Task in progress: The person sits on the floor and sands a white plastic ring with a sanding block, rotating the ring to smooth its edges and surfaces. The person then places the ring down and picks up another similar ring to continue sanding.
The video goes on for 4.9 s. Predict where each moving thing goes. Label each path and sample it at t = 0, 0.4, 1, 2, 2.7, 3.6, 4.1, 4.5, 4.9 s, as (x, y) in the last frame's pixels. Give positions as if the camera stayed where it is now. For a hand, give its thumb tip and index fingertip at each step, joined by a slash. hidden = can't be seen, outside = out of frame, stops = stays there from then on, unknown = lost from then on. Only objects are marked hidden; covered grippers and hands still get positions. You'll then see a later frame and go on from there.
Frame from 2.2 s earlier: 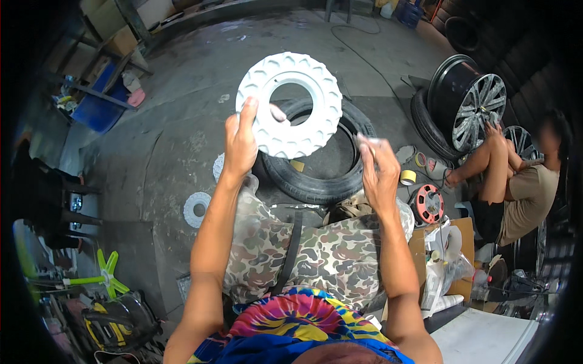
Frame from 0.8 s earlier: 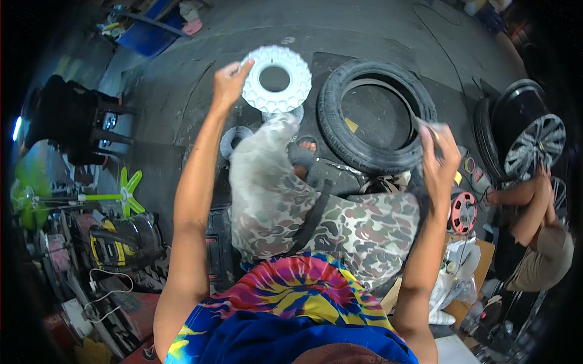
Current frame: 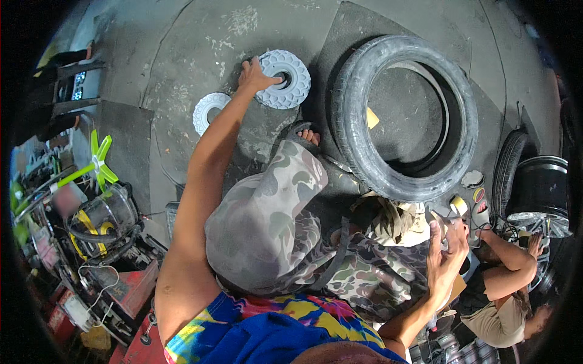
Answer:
white patterned plastic ring: (212, 114) (212, 114) (212, 114) (203, 101) hidden (502, 232) (505, 226) (541, 133) (527, 175)
small sanding block: (441, 221) (440, 217) (437, 214) (432, 232) hidden (548, 211) (523, 192) (510, 206) (507, 222)
left hand: (276, 80)/(255, 57) (261, 80)/(248, 62) (266, 82)/(247, 68) (202, 88)/(197, 85) unknown
right hand: (436, 224)/(442, 229) (434, 222)/(438, 216) (429, 220)/(434, 214) (421, 239)/(427, 227) unknown

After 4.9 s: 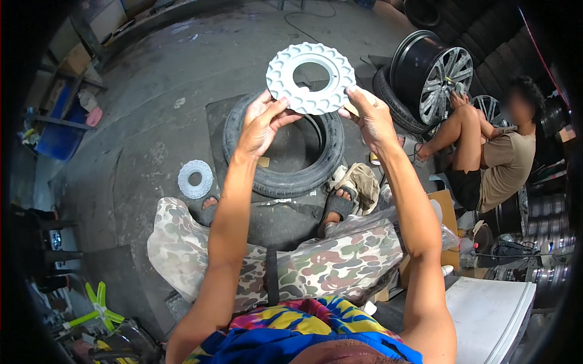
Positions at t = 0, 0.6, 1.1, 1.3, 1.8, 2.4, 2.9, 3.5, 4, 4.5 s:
white patterned plastic ring: (311, 78) (303, 99) (325, 115) (315, 117) (310, 121) (307, 127) (267, 93) (272, 83) (288, 91) (312, 112)
small sanding block: (349, 109) (358, 97) (312, 92) (318, 77) (275, 113) (272, 113) (276, 134) (336, 107) (319, 105) (300, 106)
left hand: (282, 98)/(288, 83) (265, 92)/(284, 90) (278, 94)/(310, 107) (256, 93)/(302, 104) (245, 91)/(299, 100) (244, 92)/(293, 107) (228, 92)/(254, 97) (239, 83)/(259, 77) (257, 90)/(273, 87) (283, 95)/(297, 106)
right hand: (346, 90)/(337, 86) (351, 96)/(337, 94) (315, 107)/(312, 86) (308, 105)/(305, 91) (291, 133)/(282, 120) (285, 133)/(274, 116) (292, 138)/(287, 128) (322, 113)/(336, 110) (320, 113)/(317, 98) (304, 121)/(300, 106)

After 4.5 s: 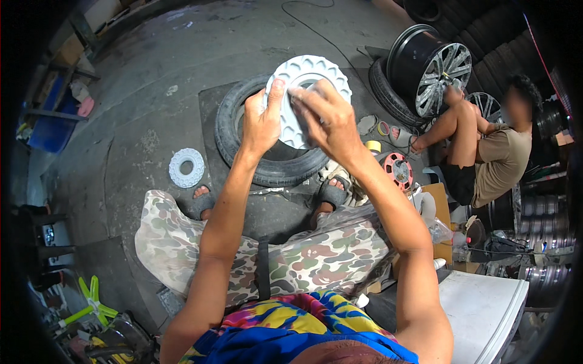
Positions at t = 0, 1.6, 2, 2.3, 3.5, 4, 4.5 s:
white patterned plastic ring: (308, 100) (284, 84) (298, 87) (312, 85) (282, 86) (308, 71) (294, 88)
small sanding block: (296, 93) (300, 103) (287, 107) (306, 79) (299, 113) (332, 84) (316, 90)
left hand: (278, 82)/(293, 93) (245, 71)/(270, 74) (257, 79)/(278, 79) (276, 85)/(290, 88) (255, 77)/(263, 76) (259, 78)/(276, 81) (258, 77)/(276, 84)
right hand: (300, 109)/(295, 93) (311, 122)/(301, 105) (292, 122)/(289, 108) (301, 92)/(301, 81) (302, 121)/(301, 121) (332, 93)/(327, 87) (326, 108)/(320, 92)

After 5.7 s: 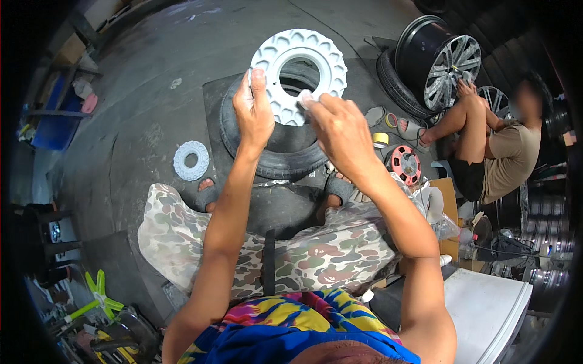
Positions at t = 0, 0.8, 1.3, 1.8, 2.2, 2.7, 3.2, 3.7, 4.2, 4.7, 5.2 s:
white patterned plastic ring: (298, 76) (318, 82) (317, 85) (314, 85) (310, 100) (319, 111) (313, 108) (315, 102) (275, 80) (283, 59) (312, 99)
small sanding block: (306, 98) (311, 71) (299, 88) (299, 97) (333, 63) (299, 76) (313, 67) (318, 80) (322, 93) (325, 105) (337, 77)
left hand: (257, 71)/(271, 75) (273, 79)/(288, 84) (277, 81)/(289, 82) (270, 75)/(288, 81) (262, 69)/(289, 73) (258, 76)/(305, 86) (252, 72)/(305, 88) (268, 73)/(300, 102) (234, 69)/(260, 78) (245, 69)/(254, 56) (289, 83)/(293, 73)
right hand: (316, 121)/(306, 99) (309, 86)/(307, 77) (304, 96)/(303, 92) (304, 108)/(303, 94) (336, 79)/(336, 65) (312, 98)/(300, 77) (311, 100)/(303, 77) (322, 94)/(317, 73) (317, 111)/(308, 92) (333, 88)/(321, 90) (336, 87)/(340, 74)

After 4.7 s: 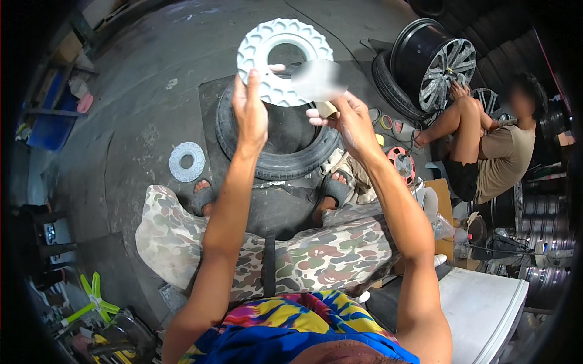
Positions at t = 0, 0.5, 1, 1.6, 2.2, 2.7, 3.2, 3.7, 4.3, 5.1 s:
white patterned plastic ring: (285, 62) (313, 102) (325, 108) (317, 105) (301, 90) (288, 85) (302, 94) (313, 109) (276, 88) (362, 125)
small sanding block: (325, 108) (338, 81) (301, 94) (306, 93) (286, 120) (316, 102) (278, 127) (334, 71) (305, 114) (425, 183)
left hand: (248, 71)/(257, 58) (292, 87)/(295, 76) (280, 79)/(307, 98) (275, 77)/(302, 97) (252, 70)/(286, 87) (234, 69)/(271, 80) (249, 74)/(281, 87) (269, 75)/(301, 99) (231, 77)/(262, 85) (341, 89)/(349, 97)
right hand: (333, 92)/(321, 94) (337, 91)/(341, 79) (311, 106)/(306, 85) (315, 103)/(309, 85) (303, 132)/(289, 114) (325, 116)/(312, 100) (291, 142)/(276, 127) (337, 96)/(330, 77) (312, 128)/(300, 115) (413, 180)/(420, 182)

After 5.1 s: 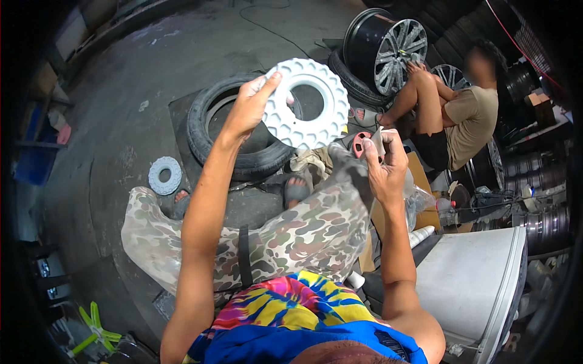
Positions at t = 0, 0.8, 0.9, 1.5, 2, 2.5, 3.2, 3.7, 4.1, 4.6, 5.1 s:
white patterned plastic ring: (304, 103) (279, 162) (280, 164) (288, 167) (299, 153) (301, 153) (304, 144) stops
small sanding block: (377, 143) (304, 170) (303, 157) (282, 161) (320, 186) (300, 182) (305, 175) (305, 177) (312, 178) (309, 174) (301, 170)
left hand: (277, 75)/(289, 81) (285, 129)/(282, 144) (287, 131)/(283, 144) (291, 134)/(287, 147) (299, 129)/(295, 132) (300, 131)/(291, 127) (298, 125)/(293, 127) (291, 133)/(281, 129) (288, 133)/(276, 125) (291, 133)/(278, 123) (293, 133)/(283, 127)
right hand: (364, 142)/(372, 143) (301, 175)/(299, 168) (301, 163)/(299, 158) (285, 167)/(283, 163) (318, 192)/(315, 184) (301, 184)/(298, 177) (306, 174)/(301, 181) (306, 185)/(303, 178) (310, 185)/(308, 177) (309, 178)/(308, 174) (301, 174)/(298, 170)

